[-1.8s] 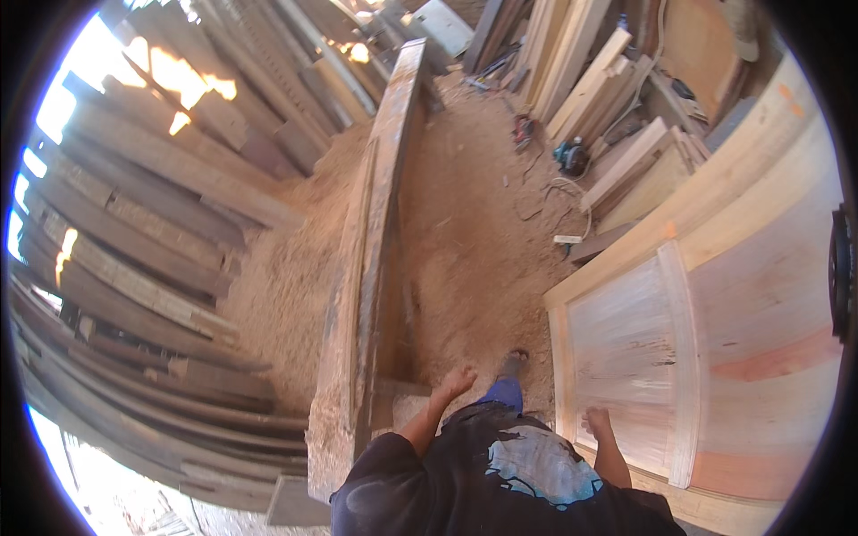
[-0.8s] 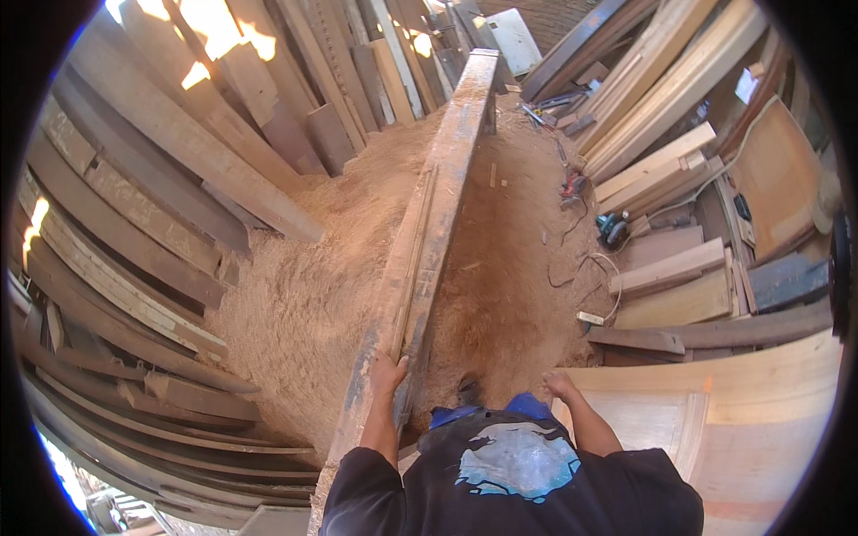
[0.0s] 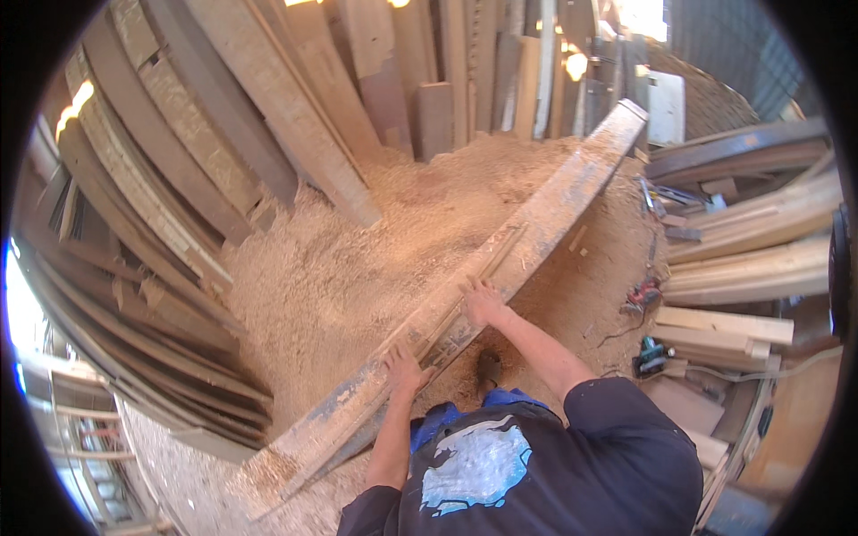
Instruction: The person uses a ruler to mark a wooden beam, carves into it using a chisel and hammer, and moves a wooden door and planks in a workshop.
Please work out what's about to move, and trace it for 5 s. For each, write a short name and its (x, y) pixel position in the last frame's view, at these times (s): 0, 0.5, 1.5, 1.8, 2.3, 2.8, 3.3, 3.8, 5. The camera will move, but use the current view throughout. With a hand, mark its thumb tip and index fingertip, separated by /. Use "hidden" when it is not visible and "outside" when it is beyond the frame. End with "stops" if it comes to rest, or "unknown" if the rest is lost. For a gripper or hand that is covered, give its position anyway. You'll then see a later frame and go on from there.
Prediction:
bundle of thin wooden strips: (466, 292) (478, 342) (429, 397) (433, 398) (424, 403) (420, 411) (405, 415) (365, 399) (316, 308)
left hand: (431, 372)/(399, 343) (451, 375)/(445, 368) (354, 446)/(358, 438) (356, 449)/(360, 441) (355, 448)/(363, 438) (353, 451)/(362, 440) (319, 457)/(322, 449) (295, 468)/(300, 470) (275, 350)/(286, 319)
right hand: (461, 308)/(463, 286) (482, 357)/(477, 328) (494, 362)/(486, 335) (501, 366)/(497, 338) (456, 393)/(461, 371) (441, 418)/(458, 393) (434, 430)/(447, 394) (354, 462)/(354, 428) (439, 354)/(446, 350)

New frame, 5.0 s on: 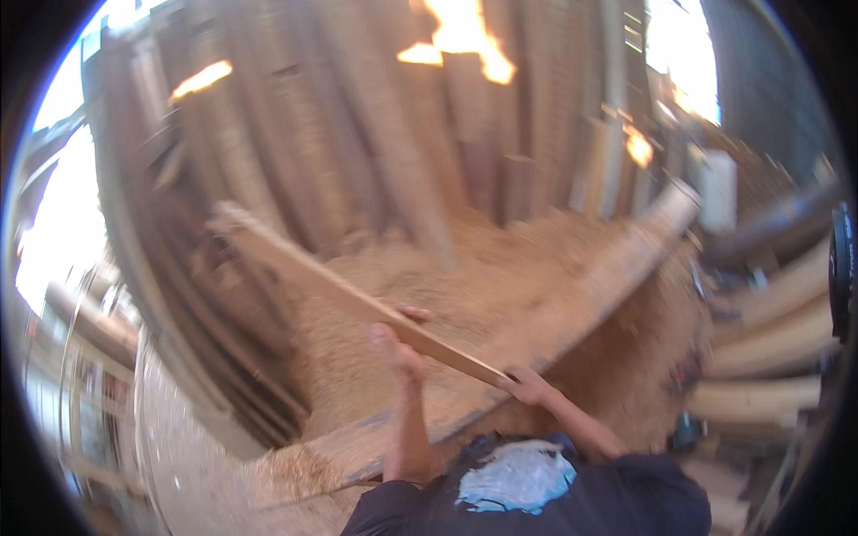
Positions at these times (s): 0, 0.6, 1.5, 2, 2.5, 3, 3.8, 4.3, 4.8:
bundle of thin wooden strips: (395, 322) (607, 236) (607, 276) (634, 259) (634, 268) (626, 236) (659, 225) (665, 220) (662, 215)
left hand: (375, 324)/(387, 305) (610, 224)/(604, 232) (611, 280)/(604, 290) (637, 260)/(626, 262) (636, 270)/(630, 267) (629, 239)/(619, 236) (657, 229)/(654, 220) (665, 225)/(664, 214) (663, 220)/(662, 209)
right hand: (497, 382)/(502, 382) (632, 422)/(632, 427) (661, 389)/(661, 392) (655, 400)/(652, 406) (718, 335)/(715, 339) (700, 327)/(700, 332) (712, 303)/(712, 307) (726, 273)/(724, 278) (711, 295)/(710, 301)

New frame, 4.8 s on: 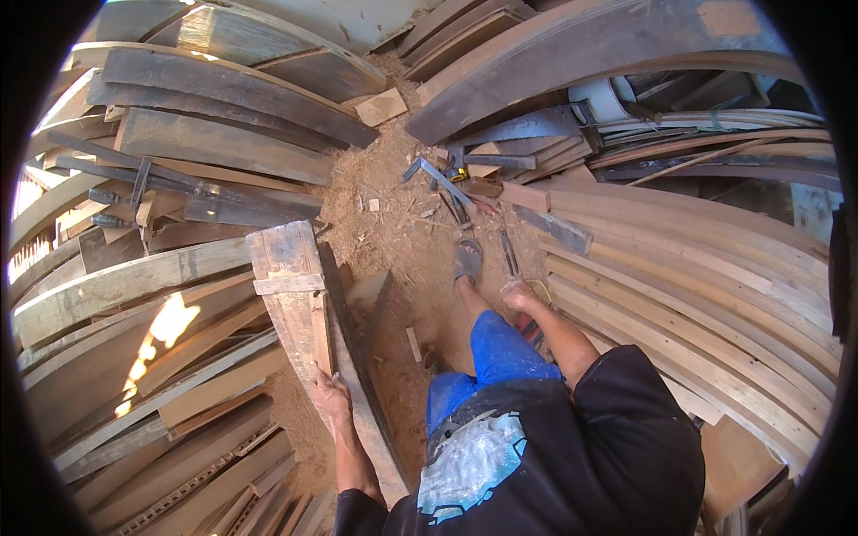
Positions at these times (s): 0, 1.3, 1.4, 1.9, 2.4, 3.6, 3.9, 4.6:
bundle of thin wooden strips: (324, 364) (315, 393) (315, 383) (323, 376) (327, 360) (344, 397) stops
hammer with wooden handle: (456, 208) (456, 208) (456, 208) (448, 227) (424, 221) (377, 337) (359, 361) (369, 374)
metal try square: (440, 178) (440, 178) (443, 183) (431, 201) stops
left hand: (336, 377)/(313, 362) (336, 401)/(310, 395) (337, 392)/(311, 386) (337, 388)/(312, 385) (337, 380)/(315, 373) (361, 345)/(334, 332) unknown
right hand: (501, 295)/(505, 296) (482, 222)/(490, 214) (480, 223)/(486, 217) (452, 249)/(456, 241) (433, 244)/(432, 237) (416, 346)/(423, 324) (399, 361)/(395, 340) (395, 368)/(401, 350)

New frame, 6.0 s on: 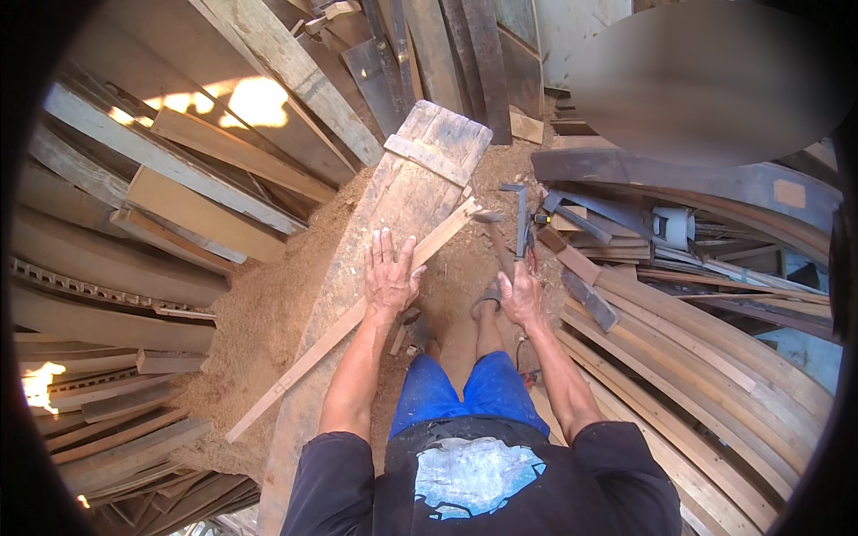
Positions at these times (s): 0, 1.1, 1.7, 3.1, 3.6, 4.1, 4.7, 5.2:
bundle of thin wooden strips: (361, 310) (361, 309) (359, 309) (356, 309) (357, 307) (355, 308) (338, 351) (312, 354)
hammer with wooden handle: (500, 247) (511, 235) (499, 241) (513, 226) (501, 255) (500, 233) (435, 291) (452, 363)
left hand: (421, 269)/(412, 237) (420, 266)/(409, 234) (421, 268)/(411, 237) (419, 263)/(408, 232) (420, 265)/(409, 235) (422, 257)/(409, 228) (477, 331)/(469, 319) (346, 353)/(355, 358)
right hand: (501, 275)/(514, 269) (507, 270)/(517, 261) (503, 273)/(518, 268) (507, 262)/(521, 255) (497, 271)/(510, 264) (501, 265)/(514, 261) (462, 311)/(475, 304) (476, 381)/(494, 364)

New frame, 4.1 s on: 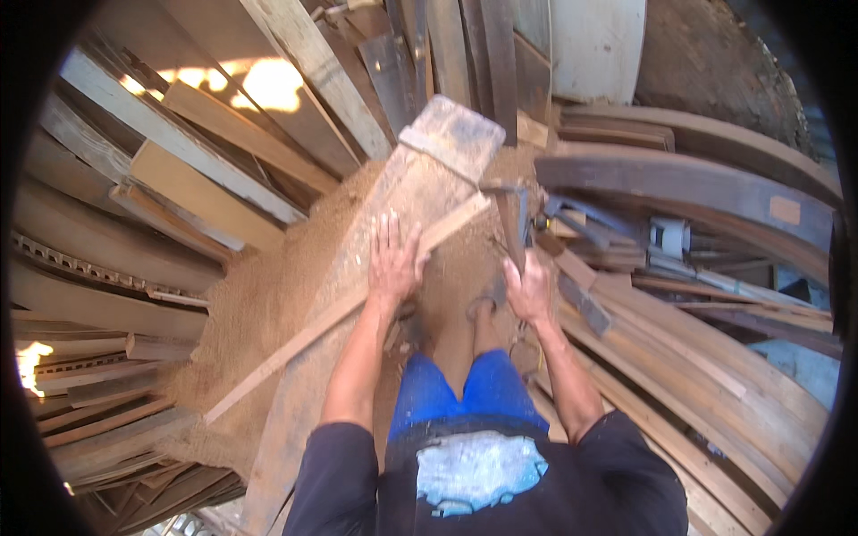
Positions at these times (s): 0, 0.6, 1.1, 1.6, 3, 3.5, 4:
bundle of thin wooden strips: (357, 297) (334, 342) (307, 344) (286, 345) (328, 321) (537, 413) outside
hammer with wooden handle: (509, 228) (440, 284) (453, 357) (471, 329) (411, 229) stops
left hand: (426, 250)/(416, 219) (477, 326)/(470, 314) (342, 344)/(350, 350) (346, 349)/(348, 343) (398, 340)/(391, 319) (540, 412)/(544, 400) (565, 503)/(555, 505)
right hand: (507, 260)/(520, 257) (464, 305)/(477, 299) (474, 377)/(492, 361) (491, 349)/(506, 336) (465, 377)/(461, 376) (551, 493)/(555, 476) outside

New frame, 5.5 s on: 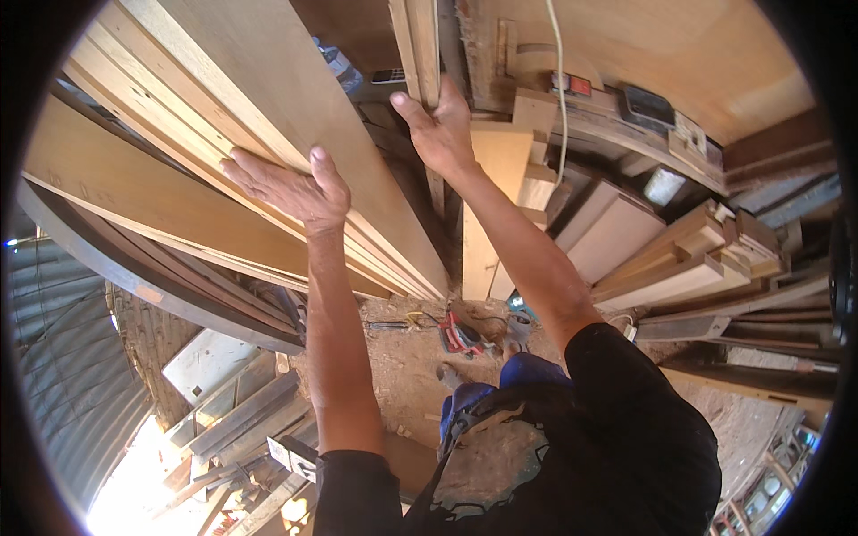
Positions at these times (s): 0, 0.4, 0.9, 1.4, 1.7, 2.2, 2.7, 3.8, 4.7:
bundle of thin wooden strips: (426, 87) (400, 62) (395, 59) (400, 75) (428, 77) (432, 80) (446, 65) hidden hidden
left hand: (324, 146)/(234, 154) (320, 153)/(231, 163) (323, 158)/(233, 165) (322, 155)/(233, 161) (322, 160)/(234, 166) (333, 153)/(244, 157) (318, 142)/(237, 151) (447, 395)/(454, 391) (550, 433)/(551, 419)
right hand: (395, 99)/(415, 89) (379, 75)/(399, 69) (388, 91)/(401, 83) (398, 103)/(420, 101) (410, 107)/(438, 91) (423, 106)/(442, 103) (457, 283)/(463, 283) (517, 443)/(518, 441) (524, 494)/(522, 492)

